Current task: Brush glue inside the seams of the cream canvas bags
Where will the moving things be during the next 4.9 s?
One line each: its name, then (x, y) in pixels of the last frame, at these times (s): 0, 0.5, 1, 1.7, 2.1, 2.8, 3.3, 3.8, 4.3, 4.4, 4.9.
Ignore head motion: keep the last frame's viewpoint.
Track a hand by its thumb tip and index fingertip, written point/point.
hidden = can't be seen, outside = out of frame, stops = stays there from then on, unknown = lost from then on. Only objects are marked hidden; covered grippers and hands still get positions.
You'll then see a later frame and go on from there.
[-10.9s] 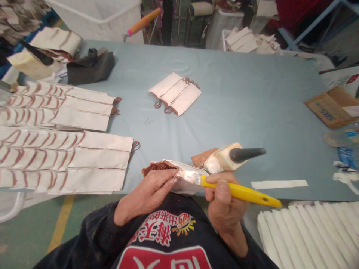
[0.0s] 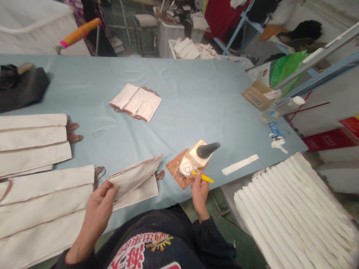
yellow-handled glue brush: (199, 175) (195, 175) (202, 180) (195, 187) (197, 184) (215, 188) (169, 216) (151, 248) (148, 254) (149, 258) outside
cream canvas bag with brown lining: (134, 181) (131, 183) (133, 182) (137, 184) (138, 185) (130, 196) (114, 209) (115, 212) (115, 212) (114, 211) (113, 209)
left hand: (119, 185)/(115, 194) (118, 186)/(111, 196) (122, 186)/(114, 195) (126, 191)/(126, 195) (126, 192)/(128, 194) (121, 198)/(131, 194) (106, 241)/(114, 254) (108, 241)/(118, 249) (107, 244)/(118, 251) (106, 244)/(117, 252) (114, 234)/(125, 239)
right hand: (199, 171)/(192, 174) (196, 172)/(191, 173) (204, 178)/(200, 177) (196, 191)/(189, 186) (198, 189)/(192, 183) (208, 185)/(203, 181) (161, 197)/(163, 210) (144, 235)/(141, 246) (142, 245)/(142, 251) (140, 244)/(140, 253) outside

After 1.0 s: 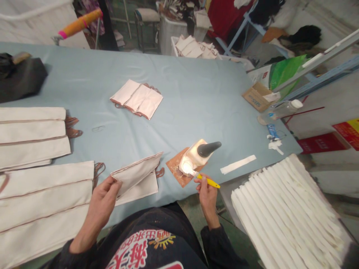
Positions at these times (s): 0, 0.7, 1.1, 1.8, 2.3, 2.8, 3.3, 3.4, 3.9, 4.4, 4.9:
yellow-handled glue brush: (202, 178) (195, 185) (197, 182) (217, 186) (178, 210) (160, 241) (156, 246) (158, 250) outside outside (168, 225)
cream canvas bag with brown lining: (135, 178) (139, 180) (139, 182) (133, 191) (119, 204) (118, 207) (119, 207) (118, 206) (117, 204) (121, 206) (134, 219)
left hand: (124, 182)/(116, 190) (129, 187)/(127, 191) (128, 188)/(129, 190) (124, 194)/(134, 190) (111, 235)/(119, 247) (112, 235)/(122, 243) (110, 238)/(122, 245) (110, 238)/(121, 246) (117, 228)/(128, 233) (119, 231)/(127, 242) (108, 223)/(118, 219)
right hand: (205, 176)/(199, 175) (196, 189)/(189, 184) (198, 187)/(193, 181) (210, 182)/(204, 179) (172, 191)/(172, 204) (154, 228)/(149, 239) (151, 238)/(149, 244) (150, 237)/(147, 246) (138, 265)/outside (134, 268)/outside (164, 217)/(155, 222)

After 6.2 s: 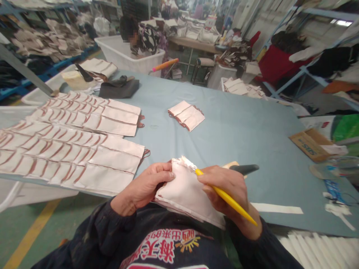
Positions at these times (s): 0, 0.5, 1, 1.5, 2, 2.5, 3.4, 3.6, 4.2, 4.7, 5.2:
yellow-handled glue brush: (216, 188) (209, 167) (217, 153) (229, 207) (225, 220) (225, 228) (246, 206) (236, 198) (225, 192) (222, 182) (218, 160)
cream canvas bag with brown lining: (188, 193) (184, 191) (189, 183) (178, 191) (181, 180) (185, 181) (189, 193) (187, 193) (188, 197) (187, 193) (185, 185)
left hand: (183, 177)/(179, 181) (188, 180)/(182, 184) (175, 193)/(172, 204) (177, 190)/(175, 202) (179, 191)/(178, 202) (181, 190)/(183, 200) (188, 186)/(188, 188) (190, 187)/(189, 191) (188, 184)/(184, 187) (187, 178)/(180, 184) (181, 168)/(185, 168)
right hand: (202, 190)/(198, 186) (204, 162)/(198, 158) (212, 146)/(206, 147) (216, 201)/(208, 199) (217, 217)/(205, 218) (221, 221)/(208, 221) (231, 204)/(220, 202) (219, 197)/(211, 196) (217, 196)/(208, 193) (215, 182)/(206, 177) (212, 156)/(206, 153)

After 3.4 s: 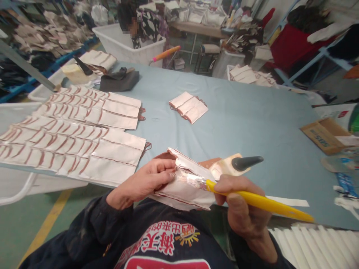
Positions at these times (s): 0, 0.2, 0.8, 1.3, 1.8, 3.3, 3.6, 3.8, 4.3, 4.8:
yellow-handled glue brush: (241, 196) (230, 187) (219, 182) (218, 172) (215, 150) (222, 167) (223, 162) (224, 155) (217, 153) (211, 152)
cream canvas bag with brown lining: (184, 183) (182, 184) (182, 187) (182, 184) (181, 175) (178, 163) (182, 167) (188, 170) stops
left hand: (183, 177)/(184, 179) (184, 178)/(185, 181) (182, 174)/(180, 178) (182, 169)/(176, 174) (176, 159)/(181, 159) (179, 165)/(176, 176) (181, 161)/(174, 168) (180, 160)/(173, 164) (182, 158)/(172, 163) (181, 158)/(175, 163)
right hand: (225, 194)/(214, 192) (212, 187)/(204, 186) (210, 185)/(202, 183) (210, 172)/(202, 167) (209, 146)/(204, 143) (210, 166)/(201, 168) (217, 160)/(205, 164) (217, 153)/(206, 158) unknown

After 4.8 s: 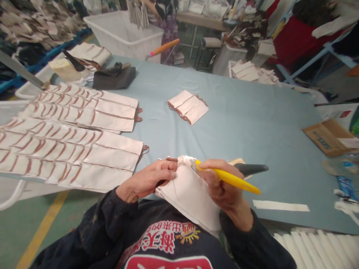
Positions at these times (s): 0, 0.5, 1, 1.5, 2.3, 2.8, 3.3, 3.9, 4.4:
yellow-handled glue brush: (218, 173) (209, 161) (218, 153) (239, 188) (236, 217) (230, 197) (230, 169) (211, 181) (244, 182)
cream canvas bag with brown lining: (188, 193) (186, 190) (188, 176) (184, 176) (177, 176) (180, 174) (180, 176) (177, 178) hidden
left hand: (181, 177)/(175, 180) (186, 175)/(176, 180) (176, 191)/(164, 200) unknown
right hand: (209, 172)/(201, 174) (203, 157)/(197, 154) (218, 148)/(210, 147) (229, 181)/(215, 186) (213, 197)/(204, 202) (216, 188)/(206, 196) (223, 160)/(216, 175) (201, 173)/(201, 191) (236, 174)/(220, 182)

